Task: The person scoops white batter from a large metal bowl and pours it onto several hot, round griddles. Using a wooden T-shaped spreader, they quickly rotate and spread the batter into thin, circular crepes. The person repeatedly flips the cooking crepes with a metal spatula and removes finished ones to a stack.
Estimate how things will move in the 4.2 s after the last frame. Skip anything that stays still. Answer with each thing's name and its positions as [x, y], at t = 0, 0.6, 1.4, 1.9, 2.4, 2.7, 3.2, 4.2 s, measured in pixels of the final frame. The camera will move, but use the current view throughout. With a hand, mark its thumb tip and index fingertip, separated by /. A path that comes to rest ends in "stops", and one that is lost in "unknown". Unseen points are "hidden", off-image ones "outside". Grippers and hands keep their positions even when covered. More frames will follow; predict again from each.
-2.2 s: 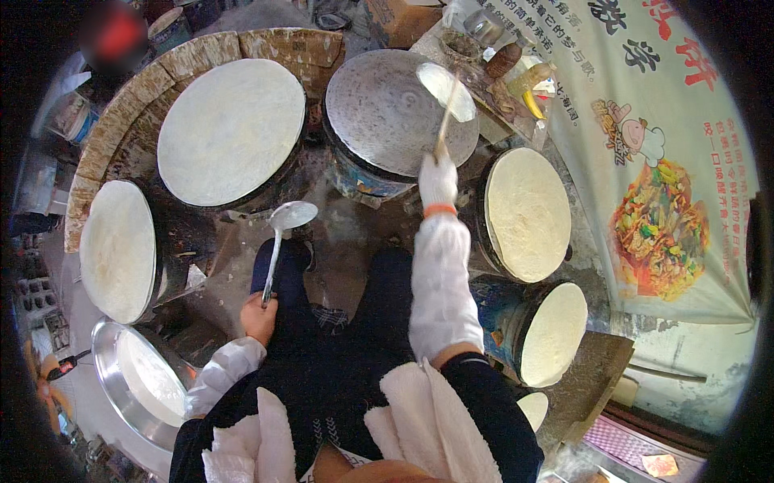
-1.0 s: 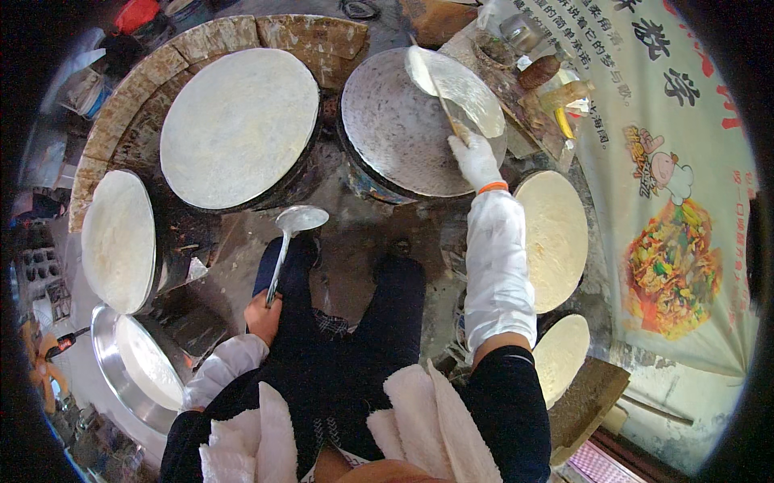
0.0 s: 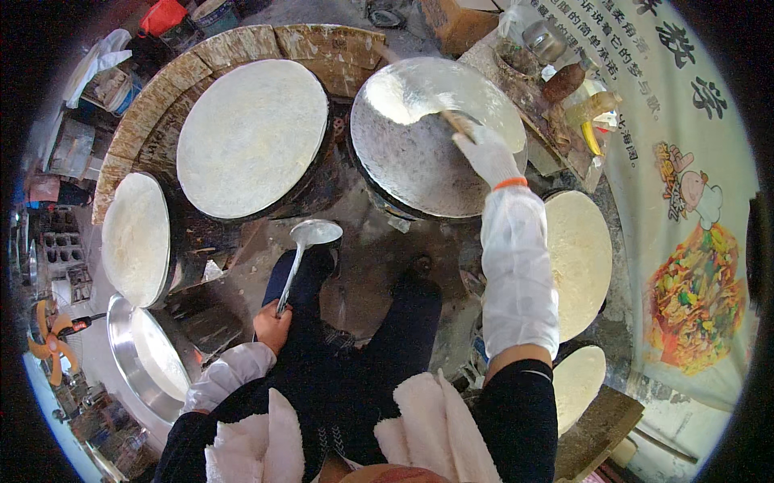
metal ladle: [300, 251] [297, 253] [275, 251] [275, 251] [290, 247] [304, 243] stops
flat wooden spreader stick: [435, 101] [424, 168] [345, 136] [418, 218] [462, 225] [437, 232] [481, 219] [479, 183]
left hand: [287, 309]/[285, 311] [287, 311]/[286, 310] [272, 310]/[275, 310] [270, 310]/[273, 309] [283, 309]/[285, 306] [292, 305]/[293, 302] stops
right hand: [458, 139]/[458, 121] [455, 221]/[452, 207] [332, 186]/[335, 177] [395, 258]/[392, 247] [454, 271]/[450, 262] [432, 292]/[447, 273] [475, 284]/[483, 267] [468, 211]/[481, 195]

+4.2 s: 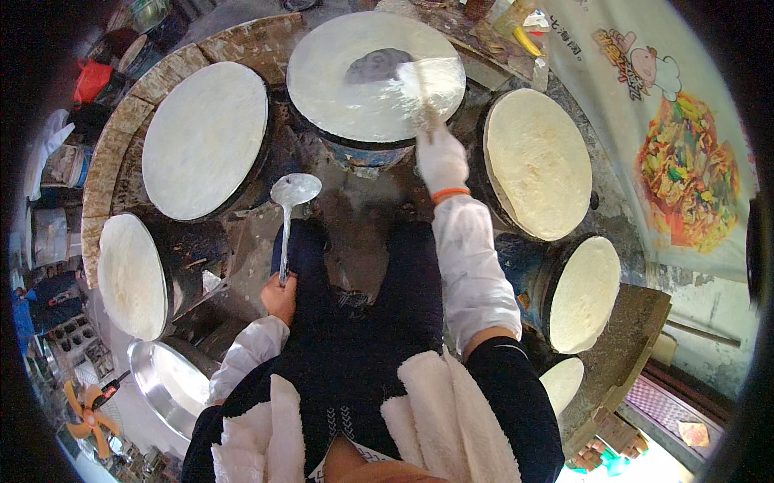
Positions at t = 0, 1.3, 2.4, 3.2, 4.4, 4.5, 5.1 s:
metal ladle: [287, 217] [244, 170] [283, 120] [358, 220] [306, 209] [302, 205] [305, 191]
flat wooden spreader stick: [426, 103] [380, 108] [381, 100] [393, 235] [292, 275] [290, 274] [295, 259]
left hand: [290, 277]/[290, 278] [235, 228]/[254, 217] [274, 139]/[295, 134] [332, 262]/[353, 259] [310, 272]/[312, 247] [307, 270]/[309, 245] [307, 252]/[310, 229]
right hand: [424, 131]/[432, 114] [385, 146]/[392, 119] [376, 121]/[389, 94] [410, 305]/[392, 295] [475, 210]/[472, 211] [475, 210]/[474, 212] [466, 215]/[458, 215]

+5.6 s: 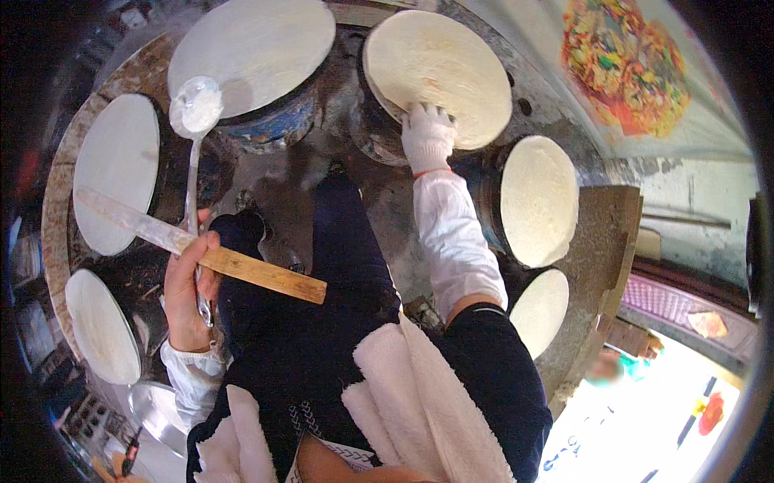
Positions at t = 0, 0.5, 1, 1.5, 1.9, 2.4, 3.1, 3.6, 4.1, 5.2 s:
metal ladle: [193, 169] [250, 171] [378, 216] [398, 233] [332, 233] [172, 360] [223, 445] [183, 410] [221, 420] outside
flat wooden spreader stick: [193, 246] [238, 250] [325, 276] [344, 292] [303, 290] [179, 380] [178, 394] [169, 397] [180, 404] outside
thin round crepe: [440, 78] [619, 182] [500, 415] [467, 406] [485, 393] stops
left hand: [199, 239]/[205, 214] [242, 243]/[253, 215] [329, 268]/[347, 243] [350, 285]/[365, 258] [319, 291]/[327, 262] [204, 367]/[203, 349] [242, 442]/[241, 435] [201, 417]/[201, 417] [244, 433]/[249, 434] outside
right hand: [411, 116]/[418, 107] [613, 254]/[612, 248] [457, 423]/[458, 424] [437, 405]/[436, 407] [431, 359]/[426, 355] [245, 373]/[201, 346] [191, 389]/[181, 379] [175, 397]/[167, 386] [177, 403]/[179, 402] outside

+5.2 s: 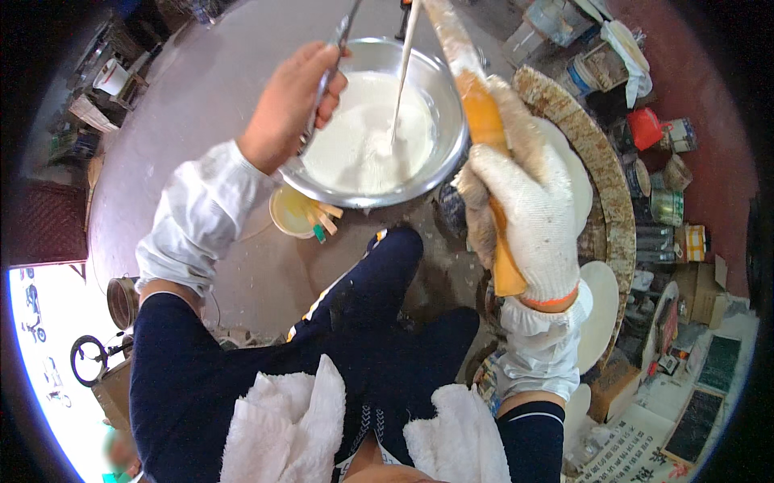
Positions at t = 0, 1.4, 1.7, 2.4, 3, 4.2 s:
metal ladle: [347, 27] [594, 425] outside outside outside [476, 398]
flat wooden spreader stick: [479, 109] [498, 471] outside outside outside outside
left hand: [333, 47]/[351, 58] [585, 412]/[578, 416] outside outside [488, 479]/[486, 471] [454, 384]/[452, 380]
right hand: [483, 153]/[490, 97] [476, 475]/[485, 468] outside outside outside outside

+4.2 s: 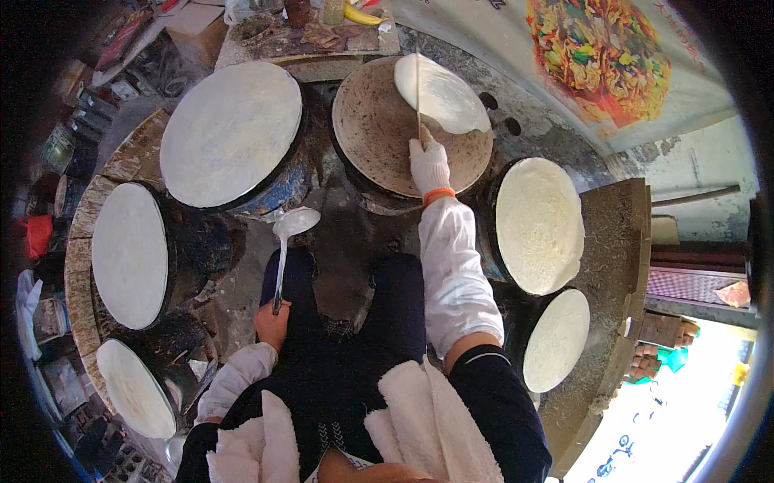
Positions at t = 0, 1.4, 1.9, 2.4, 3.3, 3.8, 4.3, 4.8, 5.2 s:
metal ladle: [283, 248] [283, 250] [280, 255] [281, 249] [266, 247] [274, 242] [298, 237] stops
flat wooden spreader stick: [420, 109] [432, 108] [408, 153] [396, 158] [369, 183] [373, 197] [397, 217] [440, 201] [462, 165]
left hand: [284, 304]/[284, 306] [287, 308]/[286, 310] [288, 309]/[286, 312] [286, 308]/[285, 309] [275, 306]/[278, 307] [281, 305]/[282, 305] [297, 297]/[296, 299] stops
right hand: [416, 141]/[423, 128] [446, 139]/[449, 127] [444, 189]/[442, 173] [402, 205]/[403, 186] [360, 200]/[361, 194] [368, 240]/[371, 228] [416, 261]/[421, 239] [448, 245]/[452, 228] [453, 223]/[468, 203]

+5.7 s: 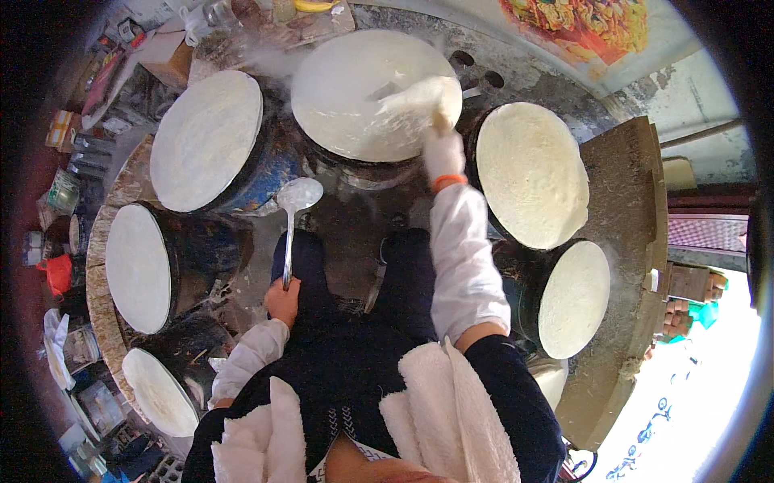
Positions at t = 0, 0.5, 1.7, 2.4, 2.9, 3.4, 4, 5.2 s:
metal ladle: [290, 222] [288, 218] [310, 126] [243, 185] [239, 203] [255, 113] [210, 101] [257, 190]
flat wooden spreader stick: [439, 115] [442, 125] [398, 147] [369, 168] [427, 134] [337, 110] [390, 108] [382, 136]
left hand: [297, 279]/[293, 283] [295, 278]/[294, 281] [292, 140]/[317, 138] [228, 199]/[252, 191] [222, 226]/[250, 215] [255, 118]/[266, 121] [199, 122]/[224, 112] [239, 233]/[262, 218]
right hand: [432, 127]/[436, 121] [432, 163]/[440, 144] [401, 179]/[406, 155] [397, 225]/[406, 198] [438, 194]/[450, 169] [364, 167]/[376, 144] [399, 182]/[409, 160] [390, 200]/[403, 179]

